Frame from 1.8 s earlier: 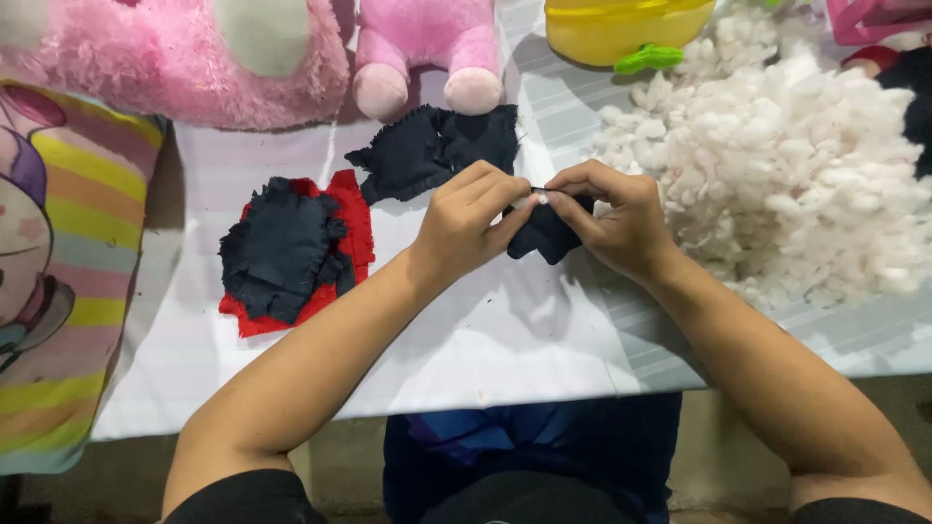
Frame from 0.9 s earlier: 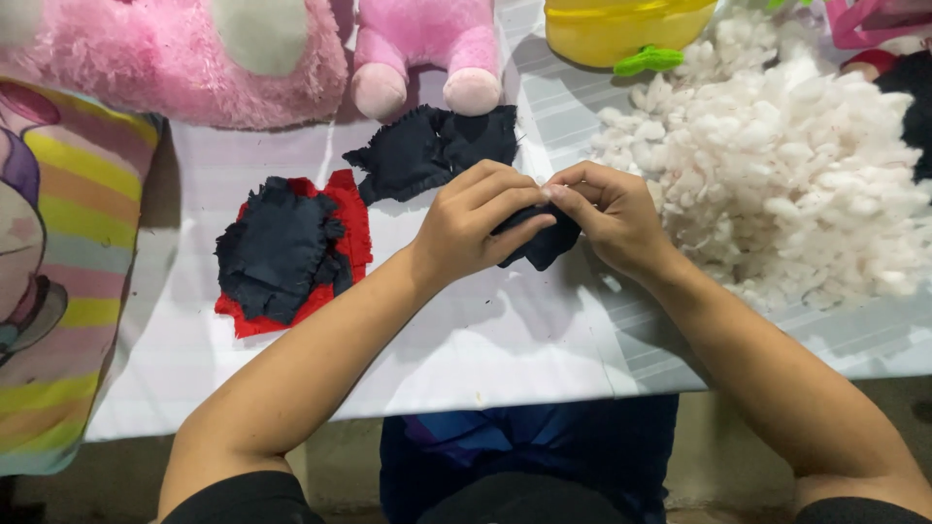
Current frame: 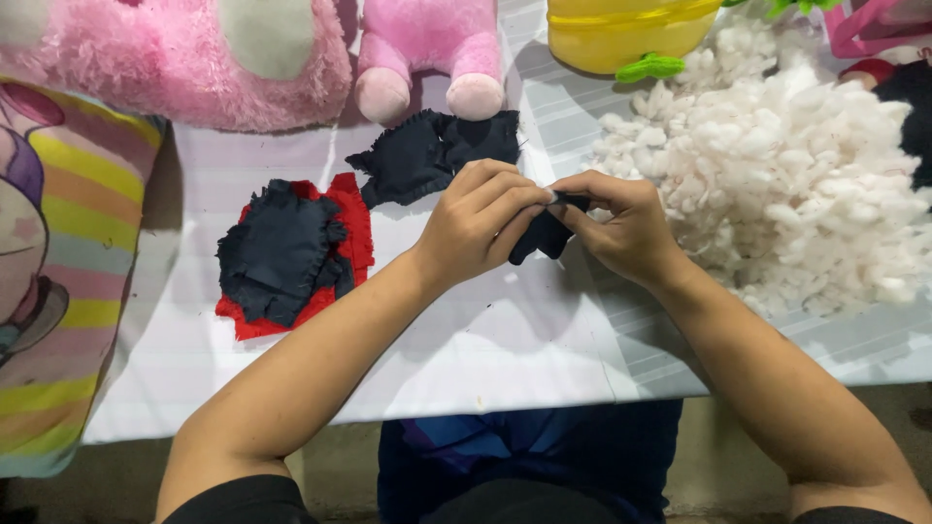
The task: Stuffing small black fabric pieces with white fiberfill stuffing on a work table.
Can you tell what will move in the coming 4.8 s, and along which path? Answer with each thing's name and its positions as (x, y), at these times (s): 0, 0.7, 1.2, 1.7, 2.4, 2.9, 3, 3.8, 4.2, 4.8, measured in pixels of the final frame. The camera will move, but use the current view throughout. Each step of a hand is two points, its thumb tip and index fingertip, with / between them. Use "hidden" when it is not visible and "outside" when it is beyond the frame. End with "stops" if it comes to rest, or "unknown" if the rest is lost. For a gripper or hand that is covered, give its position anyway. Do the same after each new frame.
small black fabric pouch: (545, 230) (541, 198) (517, 149) (535, 168) (547, 197) (543, 192) (540, 194) (546, 196) (551, 192) (548, 187)
left hand: (542, 200)/(550, 199) (530, 186)/(515, 200) (500, 150)/(495, 153) (516, 179)/(522, 181) (544, 198)/(541, 212) (538, 196)/(540, 207) (540, 201)/(545, 208) (541, 205)/(542, 208) (536, 198)/(544, 198) (539, 202)/(527, 206)
right hand: (556, 201)/(548, 189) (585, 170)/(577, 153) (574, 188)/(565, 169) (573, 173)/(575, 169) (559, 191)/(555, 177) (551, 200)/(553, 195) (550, 197)/(548, 195) (549, 204)/(543, 203) (561, 207)/(542, 196) (560, 190)/(593, 211)

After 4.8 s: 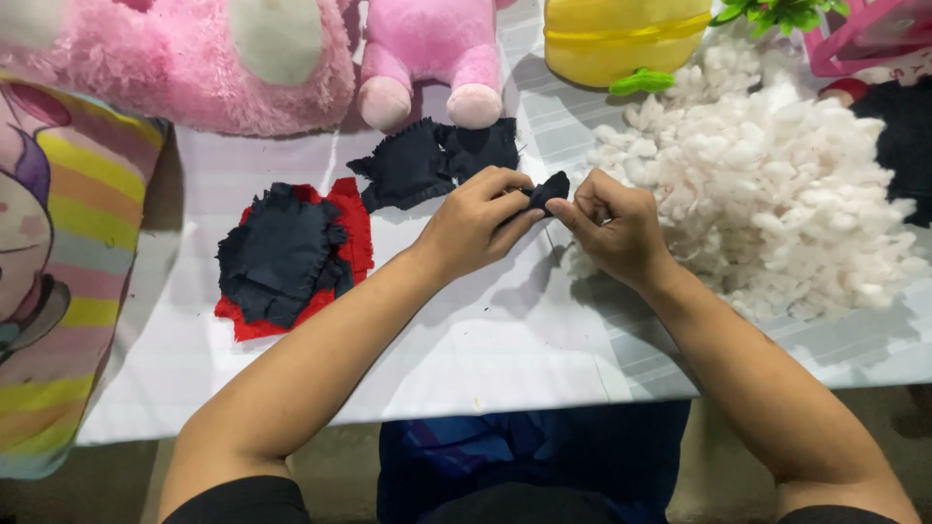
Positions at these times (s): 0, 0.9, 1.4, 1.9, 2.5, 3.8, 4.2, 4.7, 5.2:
small black fabric pouch: (546, 194) (544, 190) (526, 205) (526, 202) hidden (516, 216) (533, 212) (547, 214) (539, 222)
small tuft of white fiberfill: hidden (571, 195) (549, 201) (550, 213) (551, 213) (532, 212) (526, 265) stops
left hand: (538, 208)/(526, 212) (530, 196)/(536, 194) (540, 216)/(543, 217) (544, 216)/(538, 225) (541, 212)/(549, 211) (545, 214)/(548, 188) (532, 205)/(547, 185) (532, 200)/(552, 183) (533, 203)/(559, 202)
right hand: (558, 197)/(589, 218) (565, 195)/(580, 185) (550, 203)/(552, 200) (541, 224)/(545, 204) (554, 206)/(549, 206) (543, 220)/(535, 214) (553, 200)/(551, 203) (540, 218)/(546, 201) (541, 221)/(545, 218)

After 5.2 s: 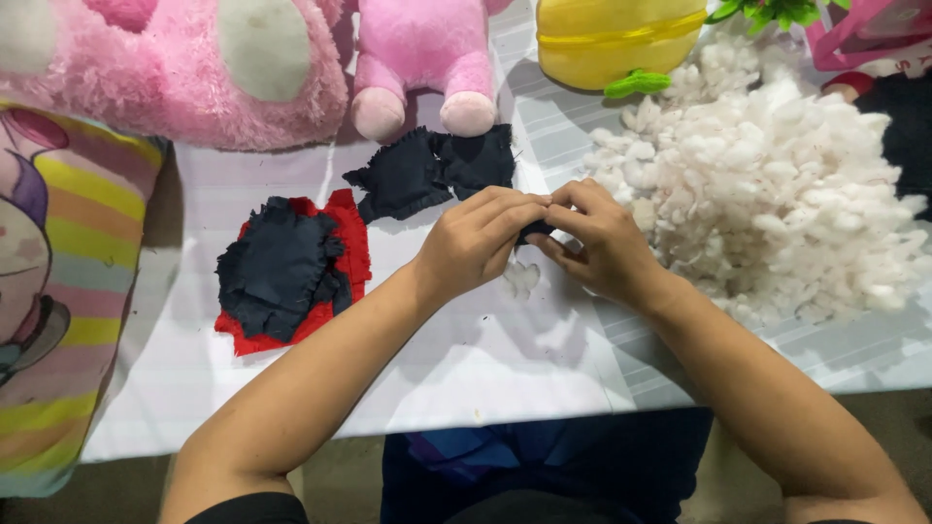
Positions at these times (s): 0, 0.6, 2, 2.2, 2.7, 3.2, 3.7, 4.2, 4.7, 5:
small black fabric pouch: (534, 230) (541, 212) hidden hidden (507, 222) (511, 215) (518, 220) stops
small tuft of white fiberfill: (521, 277) (521, 277) (544, 208) (544, 211) (535, 209) (541, 211) (542, 212) (544, 212) (551, 206) (543, 208)
left hand: (526, 211)/(552, 210) (529, 208)/(537, 203) (537, 213)/(545, 220) (532, 216)/(539, 217) (531, 209)/(540, 208) (534, 212)/(536, 202) (527, 214)/(542, 188) (518, 208)/(542, 187) (522, 202)/(540, 184) (518, 203)/(531, 189)
right hand: (537, 228)/(541, 225) (547, 209)/(561, 189) (554, 210)/(550, 207) (539, 223)/(538, 204) (548, 212)/(536, 209) (548, 214)/(542, 208) (543, 226)/(538, 209) (543, 216)/(543, 213) (549, 217)/(543, 187) (542, 217)/(534, 197)

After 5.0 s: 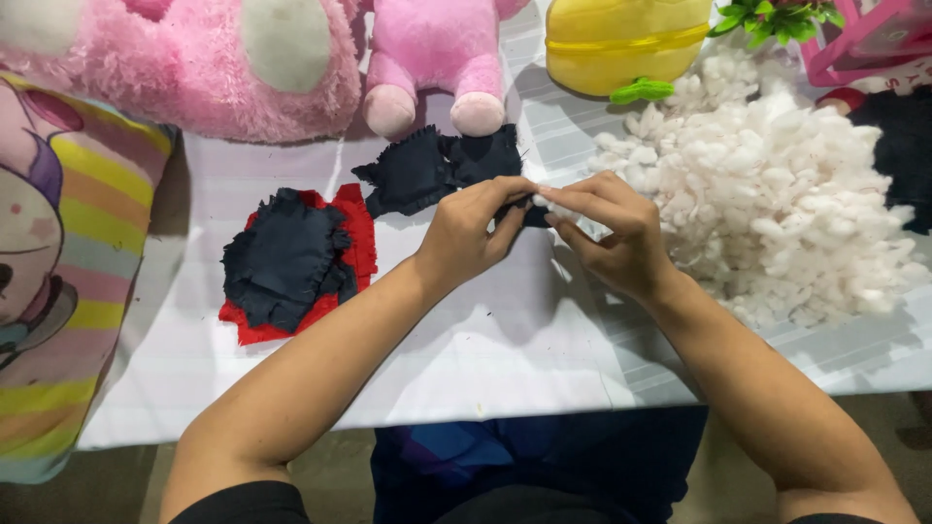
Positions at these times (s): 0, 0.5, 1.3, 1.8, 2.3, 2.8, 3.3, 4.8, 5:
left hand: (527, 201)/(541, 186) (534, 205)/(546, 196) (536, 209)/(550, 201) (531, 205)/(550, 193) (533, 204)/(555, 199) (535, 204)/(559, 200) (532, 201)/(553, 197) (537, 212)/(553, 207) (540, 217)/(555, 206)
right hand: (549, 215)/(543, 195) (553, 209)/(554, 198) (556, 215)/(546, 210) (564, 214)/(550, 206) (563, 219)/(548, 217) (545, 218)/(550, 218) (554, 211)/(545, 212) (552, 211)/(555, 212) (556, 206)/(559, 209)

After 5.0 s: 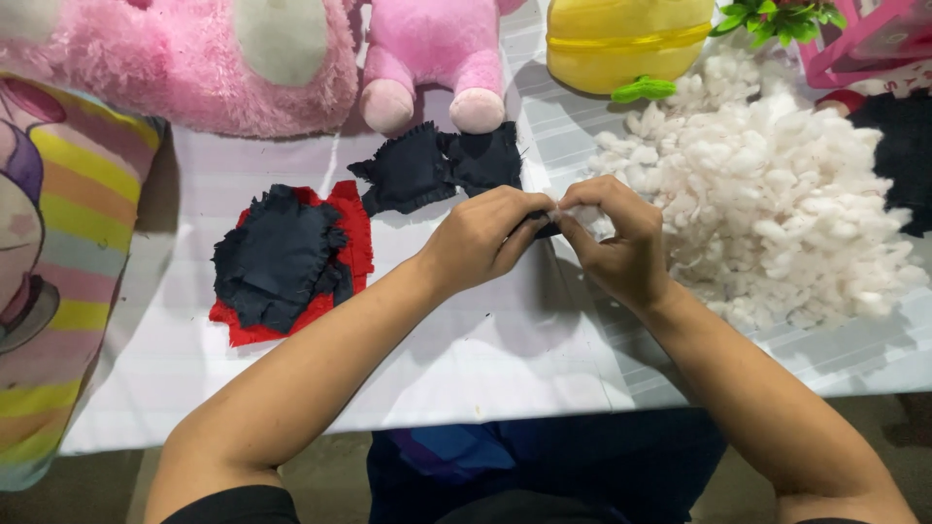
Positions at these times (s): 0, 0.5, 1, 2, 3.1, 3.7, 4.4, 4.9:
small black fabric pouch: (545, 226) (540, 225) (535, 222) (534, 228) (525, 229) (528, 223) (540, 241) (547, 230)
left hand: (543, 217)/(559, 207) (546, 215)/(557, 196) (538, 205)/(554, 193) (535, 202)/(555, 197) (525, 188)/(520, 190) (516, 178)/(530, 174) (550, 216)/(557, 216) (546, 214)/(550, 214)
right hand: (559, 206)/(561, 210) (558, 206)/(556, 209) (547, 226)/(545, 207) (541, 230)/(538, 218) (547, 229)/(537, 222) (551, 226)/(544, 223) (538, 236)/(549, 235) (545, 232)/(558, 232)

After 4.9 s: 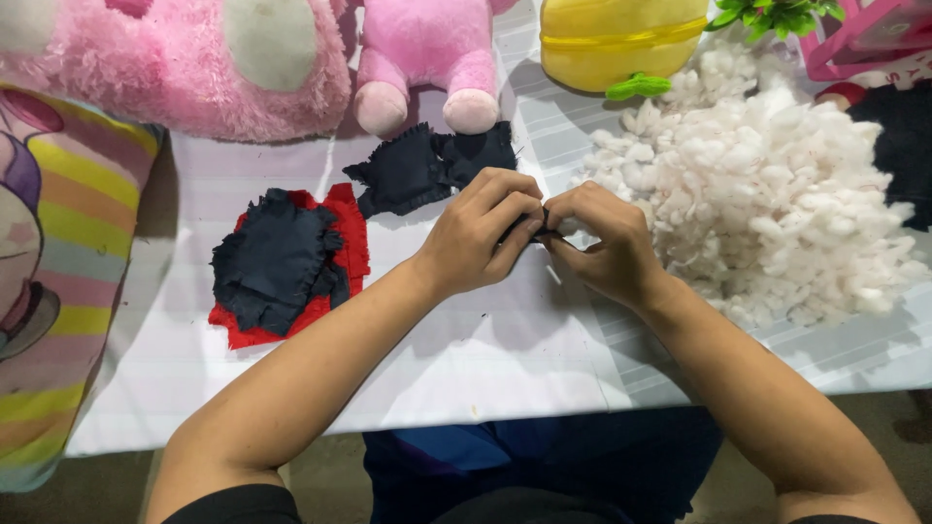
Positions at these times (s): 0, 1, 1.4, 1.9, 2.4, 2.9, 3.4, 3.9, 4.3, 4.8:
small black fabric pouch: (540, 230) (536, 217) (536, 219) (544, 220) (546, 221) (536, 195) (535, 208) (529, 220) (536, 217) (542, 213)
small tuft of white fiberfill: hidden (571, 216) (574, 211) (583, 206) (588, 193) (592, 186) (563, 203) (545, 212) (555, 216) (567, 221)
left hand: (537, 214)/(542, 214) (531, 217)/(531, 218) (537, 212)/(534, 205) (533, 210)/(539, 207) (532, 210)/(538, 206) (520, 193)/(526, 191) (531, 207)/(543, 199) (534, 213)/(538, 216) (533, 213)/(546, 207) (540, 216)/(540, 214)
right hand: (539, 232)/(551, 232) (553, 212)/(555, 216) (551, 207)/(545, 195) (566, 193)/(585, 197) (592, 190)/(577, 144) (594, 186)/(601, 172) (555, 198)/(562, 195) (542, 218)/(542, 221) (548, 219)/(538, 211) (560, 217)/(540, 209)

